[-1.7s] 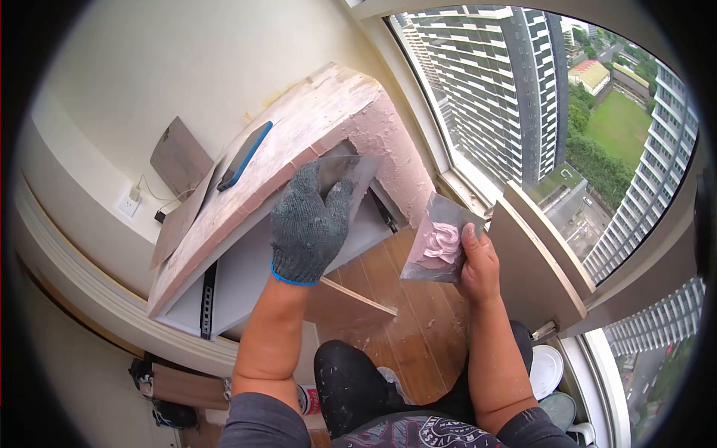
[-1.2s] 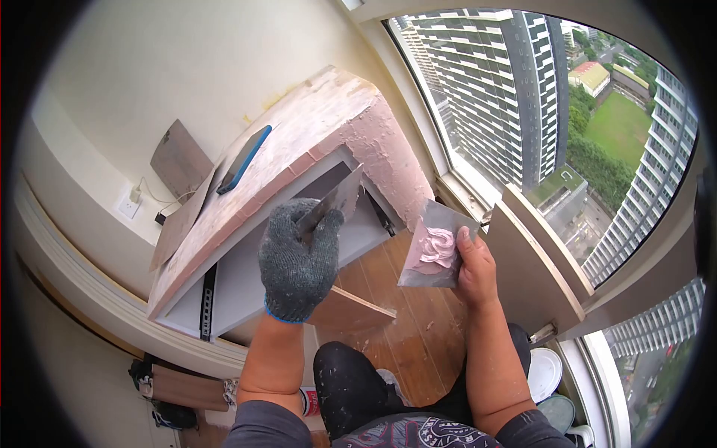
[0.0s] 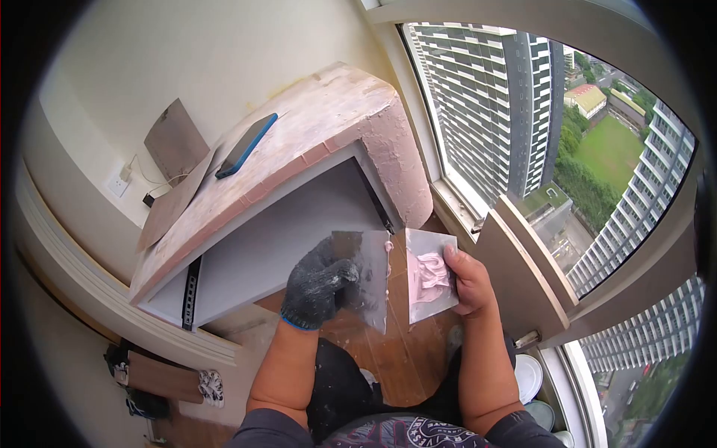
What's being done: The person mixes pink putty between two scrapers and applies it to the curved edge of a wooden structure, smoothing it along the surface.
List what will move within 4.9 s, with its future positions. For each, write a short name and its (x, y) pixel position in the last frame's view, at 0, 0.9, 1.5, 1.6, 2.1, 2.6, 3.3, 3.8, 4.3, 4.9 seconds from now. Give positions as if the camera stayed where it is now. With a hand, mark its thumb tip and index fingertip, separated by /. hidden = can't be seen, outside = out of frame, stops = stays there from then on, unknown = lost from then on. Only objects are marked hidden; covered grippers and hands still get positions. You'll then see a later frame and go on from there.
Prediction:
metal scraper blade: (361, 274) (387, 130) (395, 267) (399, 274) (409, 259) (428, 244) (384, 286) (364, 253) (471, 182) (429, 219)
metal scraper with mound of pink putty: (430, 274) (467, 249) (467, 243) (469, 245) (480, 242) (486, 240) (431, 277) (440, 260) (497, 240) (526, 244)
left hand: (355, 265)/(357, 233) (373, 141)/(363, 119) (398, 272)/(385, 259) (401, 280)/(391, 268) (401, 267)/(394, 260) (420, 254)/(416, 248) (381, 278)/(381, 262) (358, 265)/(345, 232) (460, 182)/(470, 153) (444, 207)/(445, 191)
right hand: (451, 245)/(424, 249) (493, 230)/(467, 224) (488, 229)/(466, 234) (487, 231)/(465, 239) (510, 227)/(485, 226) (520, 225)/(492, 216) (455, 247)/(428, 249) (462, 240)/(441, 245) (527, 232)/(500, 218) (550, 237)/(535, 222)

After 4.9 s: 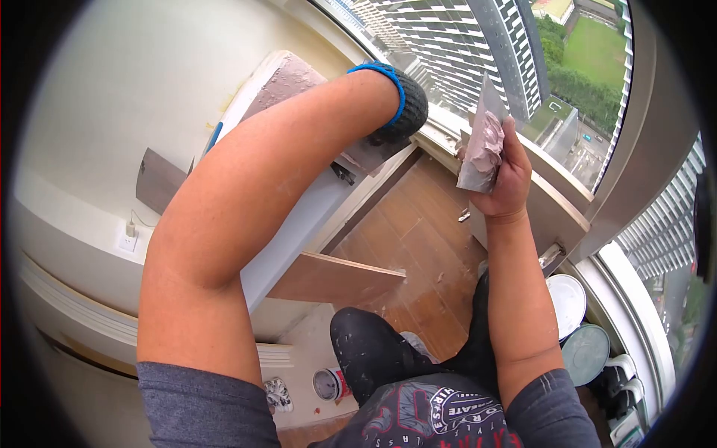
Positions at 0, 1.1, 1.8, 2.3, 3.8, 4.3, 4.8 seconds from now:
metal scraper blade: (373, 153) (360, 140) (362, 149) (371, 156) (361, 153) (390, 153) (383, 154)
left hand: (380, 135)/(381, 120) (373, 114)/(372, 113) (378, 137)/(363, 136) (388, 137)/(379, 131) (376, 137)/(366, 136) (398, 129)/(397, 129) (399, 128)/(395, 125)

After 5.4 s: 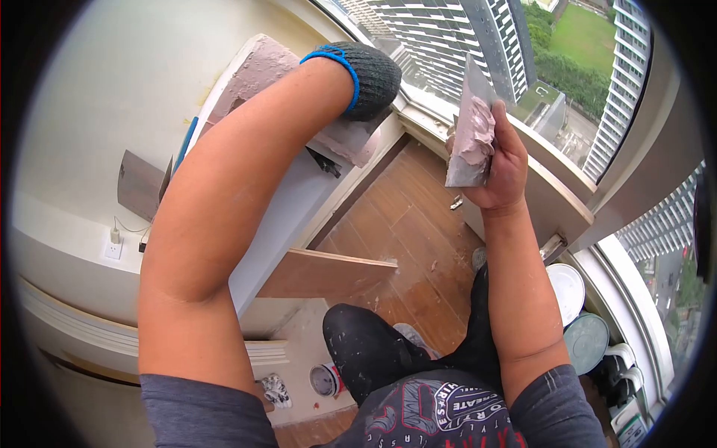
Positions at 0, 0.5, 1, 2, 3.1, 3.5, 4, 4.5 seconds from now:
metal scraper blade: (352, 132) (346, 40) (387, 119) (336, 68) (293, 50) (307, 37) (288, 66) (303, 49)
metal scraper with mound of pink putty: (472, 125) (443, 132) (437, 136) (454, 114) (442, 121) (439, 121) (435, 121) (440, 119)
left hand: (372, 100)/(362, 97) (338, 32)/(326, 6) (371, 126)/(355, 90) (326, 52)/(360, 44) (292, 32)/(332, 24) (296, 15)/(318, 6) (271, 43)/(294, 37) (294, 32)/(321, 24)
right hand: (503, 101)/(469, 96) (479, 105)/(439, 105) (463, 121)/(434, 123) (493, 99)/(454, 95) (478, 103)/(441, 99) stops

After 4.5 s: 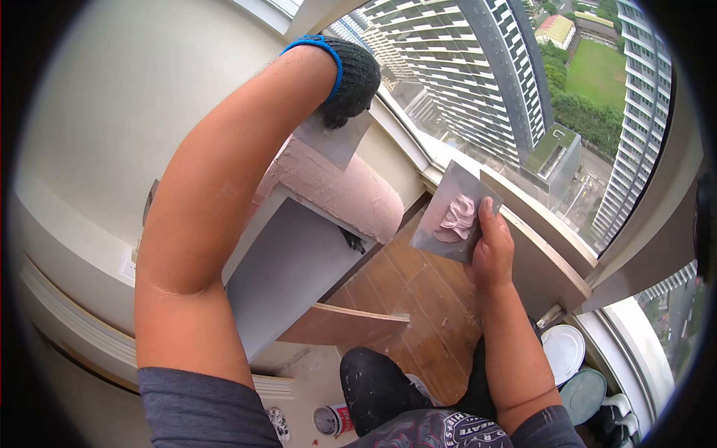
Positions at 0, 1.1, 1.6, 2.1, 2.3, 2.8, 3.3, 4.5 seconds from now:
metal scraper blade: (336, 134) (435, 206) (380, 177) (372, 184) (374, 175) (370, 156) (383, 168) (374, 154)
metal scraper with mound of pink putty: (456, 213) (468, 219) (489, 200) (487, 201) (485, 201) (479, 202) (489, 197) (486, 198)
left hand: (328, 119)/(353, 107) (424, 215)/(416, 189) (372, 165)/(386, 149) (362, 174)/(373, 164) (370, 161)/(380, 152) (377, 135)/(386, 129) (381, 147)/(398, 140) (383, 128)/(378, 123)
right hand: (489, 198)/(456, 194) (495, 212)/(462, 206) (527, 195)/(498, 185) (525, 193)/(495, 180) (524, 194)/(493, 182) (517, 192)/(486, 181) (526, 194)/(496, 179) (524, 192)/(493, 180)

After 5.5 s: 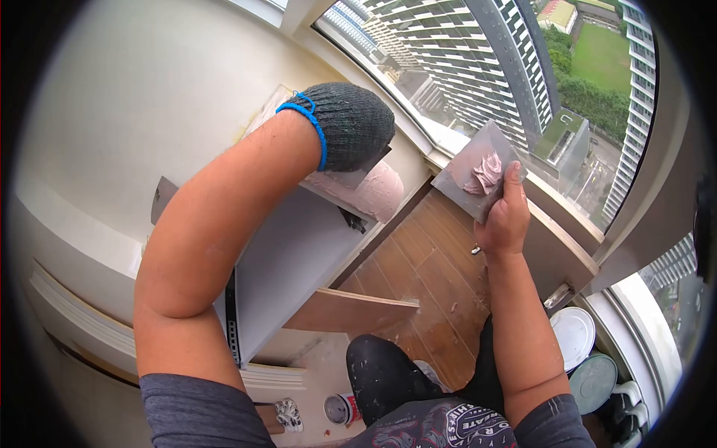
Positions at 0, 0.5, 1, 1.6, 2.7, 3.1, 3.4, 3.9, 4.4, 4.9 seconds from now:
metal scraper blade: (356, 171) (359, 136) (411, 95) (450, 177) (398, 176) (394, 182) (391, 187) (391, 162) (394, 141) (403, 199)
metal scraper with mound of pink putty: (479, 172) (478, 172) (473, 171) (481, 182) (501, 165) (499, 166) stops
left hand: (350, 144)/(360, 145) (362, 106)/(368, 108) (404, 90)/(397, 51) (433, 180)/(429, 152) (414, 149)/(410, 145) (410, 178)/(399, 174) (399, 163)/(396, 159) (391, 136)/(391, 137) (392, 116)/(394, 118) (386, 185)/(402, 178)
right hand: (518, 163)/(488, 149) (518, 162)/(487, 150) (511, 160)/(478, 153) (506, 171)/(472, 170) (542, 165)/(512, 157) (541, 165)/(511, 157) (542, 165)/(512, 155) (537, 163)/(506, 151) (533, 161)/(503, 149) (537, 165)/(511, 151)

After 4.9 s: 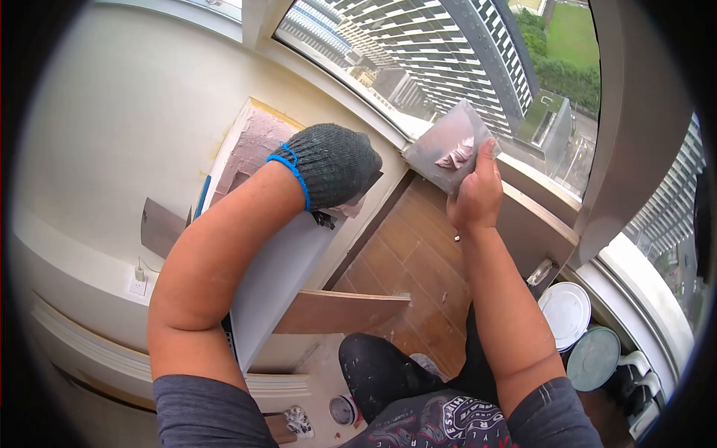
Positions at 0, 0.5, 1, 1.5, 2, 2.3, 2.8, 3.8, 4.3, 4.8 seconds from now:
metal scraper blade: (361, 190) (352, 182) (353, 156) (375, 178) (355, 173) (364, 126) (340, 185) (339, 168) (343, 167) (281, 151)
left hand: (342, 179)/(358, 171) (351, 160)/(358, 159) (361, 138)/(353, 135) (375, 153)/(378, 151) (349, 148)/(364, 145) (356, 117)/(374, 107) (327, 166)/(341, 162) (322, 177)/(324, 148) (332, 180)/(329, 159) (271, 161)/(261, 135)
right hand: (493, 139)/(465, 130) (493, 138)/(463, 130) (491, 136)/(459, 127) (494, 139)/(465, 129) (491, 140)/(464, 129) (489, 140)/(461, 129) (488, 140)/(461, 130) (484, 140)/(458, 129) (484, 140)/(457, 130) (476, 140)/(448, 131)

